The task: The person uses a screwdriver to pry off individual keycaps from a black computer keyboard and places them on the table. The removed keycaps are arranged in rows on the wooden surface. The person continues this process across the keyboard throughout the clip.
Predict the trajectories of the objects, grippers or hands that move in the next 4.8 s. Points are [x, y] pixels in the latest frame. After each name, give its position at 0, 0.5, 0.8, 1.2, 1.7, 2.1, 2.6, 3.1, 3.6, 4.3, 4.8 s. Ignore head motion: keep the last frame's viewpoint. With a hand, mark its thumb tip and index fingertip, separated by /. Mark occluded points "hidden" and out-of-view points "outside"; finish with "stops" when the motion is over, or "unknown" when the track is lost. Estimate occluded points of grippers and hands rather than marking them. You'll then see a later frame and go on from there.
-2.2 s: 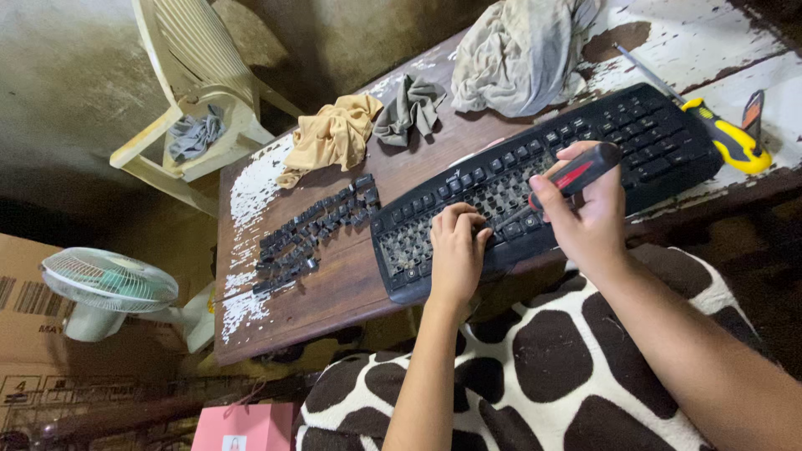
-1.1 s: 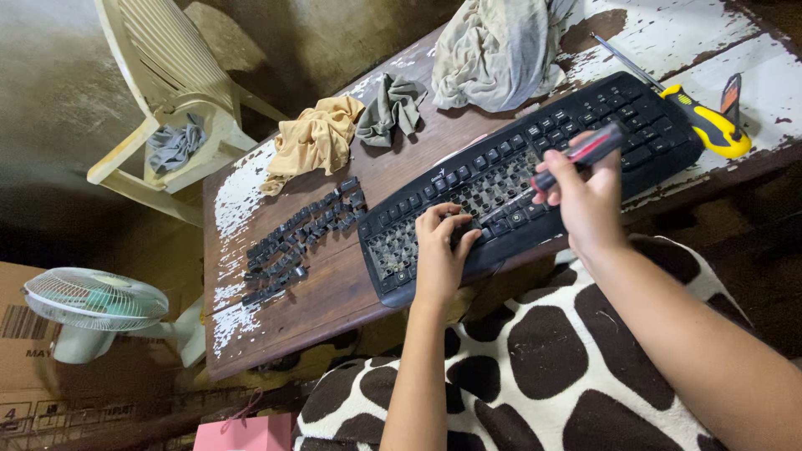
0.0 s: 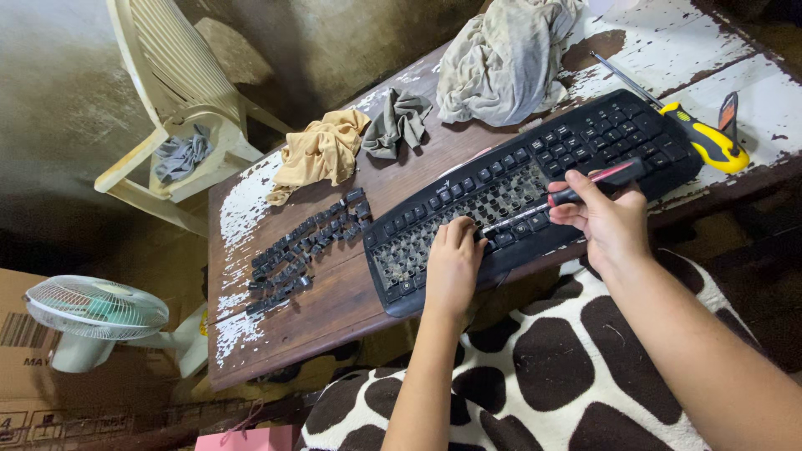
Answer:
red and black screwdriver: [570, 195] [568, 197] [565, 196] [564, 194] [567, 194] [577, 181] [561, 200] [521, 223] [573, 183] stops
black keycap: [477, 236] [397, 251] [365, 258] [312, 268] [313, 278] [317, 278] stops
left hand: [483, 242]/[473, 227] [420, 235]/[413, 225] [334, 248]/[324, 242] [316, 271]/[307, 262] [322, 281]/[311, 267] [327, 262]/[318, 246] [492, 244]/[482, 221] [495, 246]/[487, 228] stops
right hand: [573, 177]/[577, 179] [582, 179]/[585, 172] [584, 175]/[584, 170] [585, 172]/[586, 174] [593, 168]/[592, 174] [583, 167]/[603, 146] [537, 206]/[580, 149] [490, 226]/[513, 196] [553, 175]/[586, 155] [579, 179]/[595, 150] [586, 186]/[590, 148]

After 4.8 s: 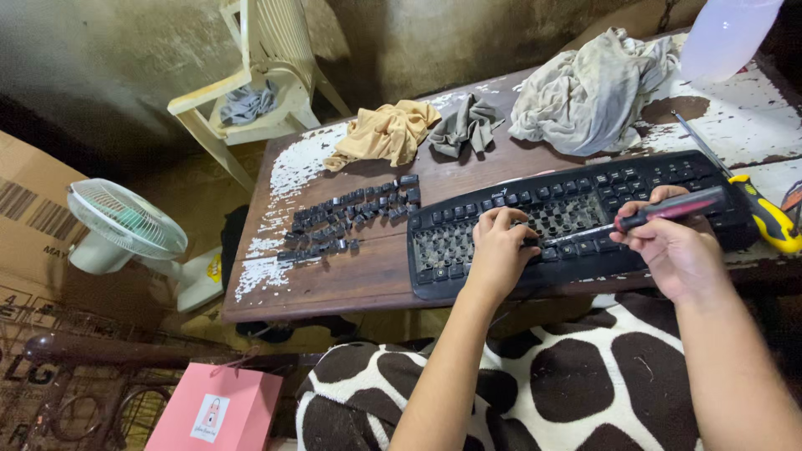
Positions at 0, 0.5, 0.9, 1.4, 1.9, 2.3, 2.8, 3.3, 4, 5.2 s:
red and black screwdriver: [634, 222] [638, 214] [647, 202] [656, 203] [654, 199] [657, 186] [641, 173] [571, 203] [634, 187] [640, 183]
black keycap: [530, 242] [534, 240] [469, 238] [400, 237] [342, 236] stops
left hand: [535, 255]/[534, 239] [537, 250]/[532, 235] [528, 238]/[524, 223] [349, 235]/[345, 227] [346, 243]/[340, 239] [346, 244]/[341, 225] [502, 243]/[495, 218] [519, 237]/[514, 221] [517, 227]/[511, 218] [524, 229]/[513, 215]
right hand: [640, 230]/[656, 198] [637, 207]/[644, 200] [660, 189]/[661, 189] [675, 186]/[670, 188] [670, 179]/[665, 182] [680, 165]/[667, 171] [627, 170]/[650, 150] [545, 212]/[561, 190] [639, 180]/[644, 172] [645, 161]/[638, 178]

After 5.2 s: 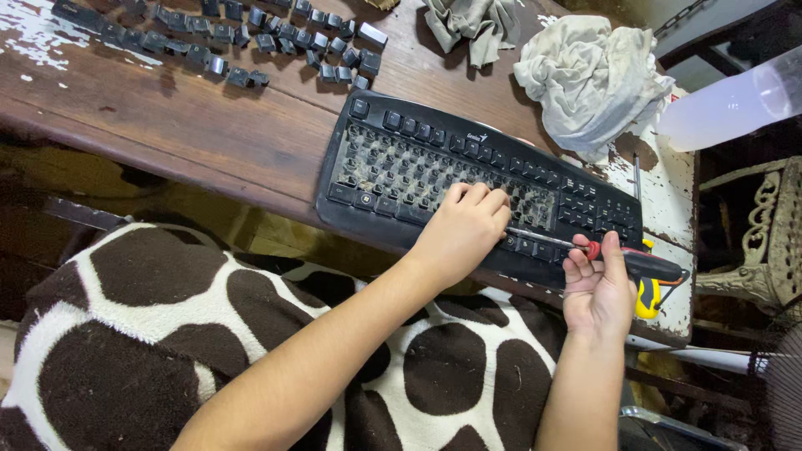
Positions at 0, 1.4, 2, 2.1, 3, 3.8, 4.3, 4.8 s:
red and black screwdriver: [595, 251] [609, 252] [631, 253] [630, 255] [594, 262] [602, 259] [605, 258] [596, 259]
black keycap: [504, 229] hidden [270, 84] stops
left hand: [501, 236]/[501, 216] [270, 88]/[269, 56] [474, 233]/[478, 208] [484, 236]/[491, 213] [506, 240]/[505, 220] stops
right hand: [616, 237]/[598, 245] [622, 244]/[624, 244] [630, 243]/[666, 224] [618, 241]/[667, 223] [565, 250]/[594, 242] [616, 254]/[615, 251] [616, 254]/[620, 252] [607, 256]/[607, 255]

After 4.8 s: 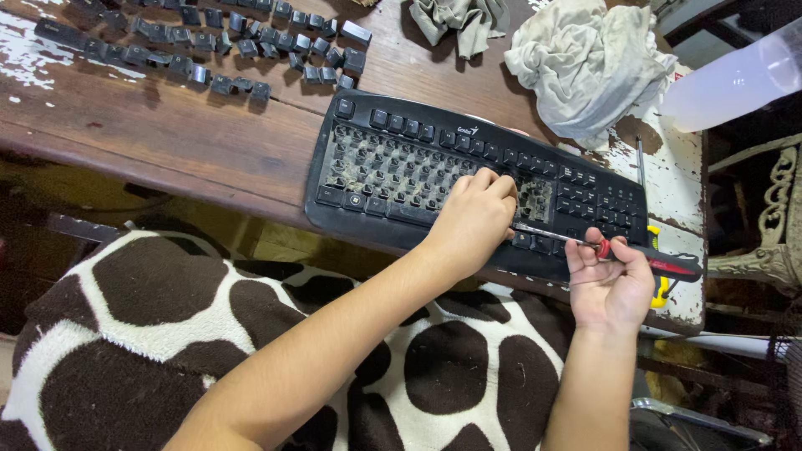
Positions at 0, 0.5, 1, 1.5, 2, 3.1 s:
red and black screwdriver: [606, 249] [611, 252] [600, 246] [588, 259] [598, 273] [589, 272]
black keycap: hidden hidden [509, 228] [513, 242] [515, 250] hidden
left hand: [509, 237]/[508, 212] [509, 241]/[507, 216] [508, 237]/[510, 217] [513, 256]/[515, 233] [513, 262]/[515, 242] [503, 233]/[522, 222]
right hand: [619, 245]/[618, 244] [621, 246]/[625, 244] [610, 233]/[597, 243] [590, 250]/[588, 250] [596, 261]/[591, 254] [601, 259]/[587, 268]

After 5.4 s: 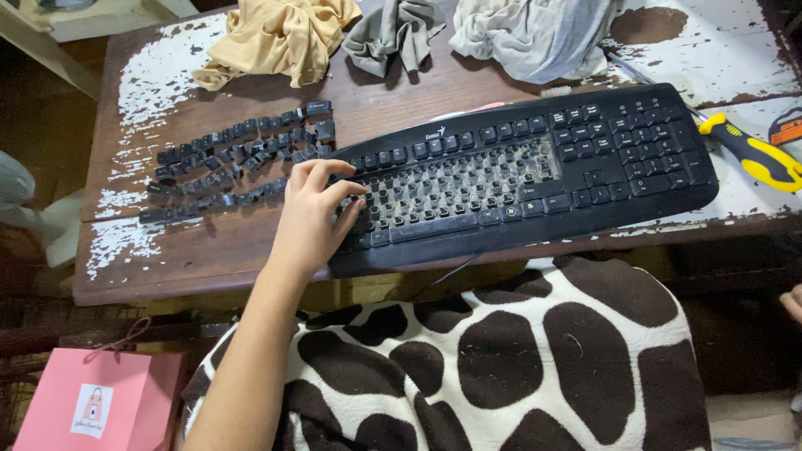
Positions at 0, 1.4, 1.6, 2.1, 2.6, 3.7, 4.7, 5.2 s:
red and black screwdriver: hidden [645, 112] [672, 130] [676, 117] [674, 136] [686, 137] [703, 110] [689, 137]
left hand: [359, 206]/[359, 195] [517, 195]/[512, 177] [516, 191]/[508, 174] [523, 194]/[521, 173] [524, 193]/[522, 172] [538, 183]/[521, 168] [537, 180]/[522, 167] [530, 189]/[517, 169]

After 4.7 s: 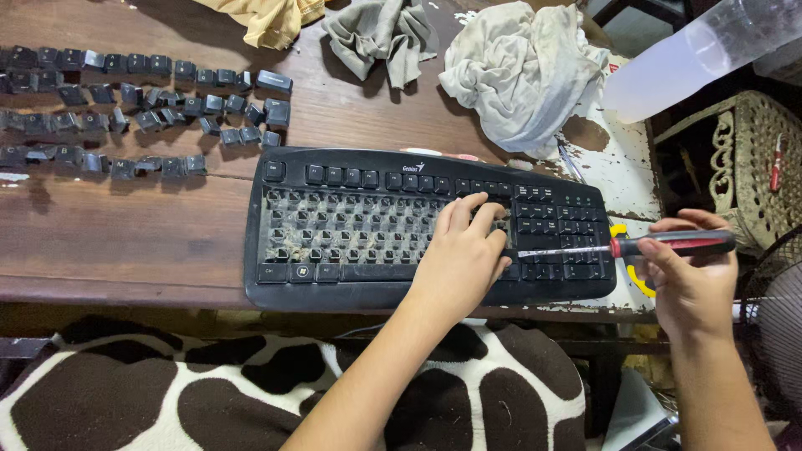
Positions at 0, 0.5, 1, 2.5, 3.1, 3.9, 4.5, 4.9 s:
red and black screwdriver: [627, 248] [614, 265] [607, 271] [601, 278] [579, 284] [582, 282] [607, 295] [614, 280]
left hand: [506, 263]/[495, 245] [496, 269]/[491, 245] [487, 268]/[482, 244] [496, 271]/[500, 251] [510, 292]/[513, 266] [503, 292]/[510, 270] [501, 279]/[503, 270] [481, 275]/[495, 257]
right hand: [647, 245]/[682, 220] [636, 286]/[629, 243] [617, 294]/[601, 256] [612, 293]/[612, 274] [579, 305]/[577, 283] [585, 304]/[583, 280] [630, 308]/[633, 303] [632, 302]/[629, 282]

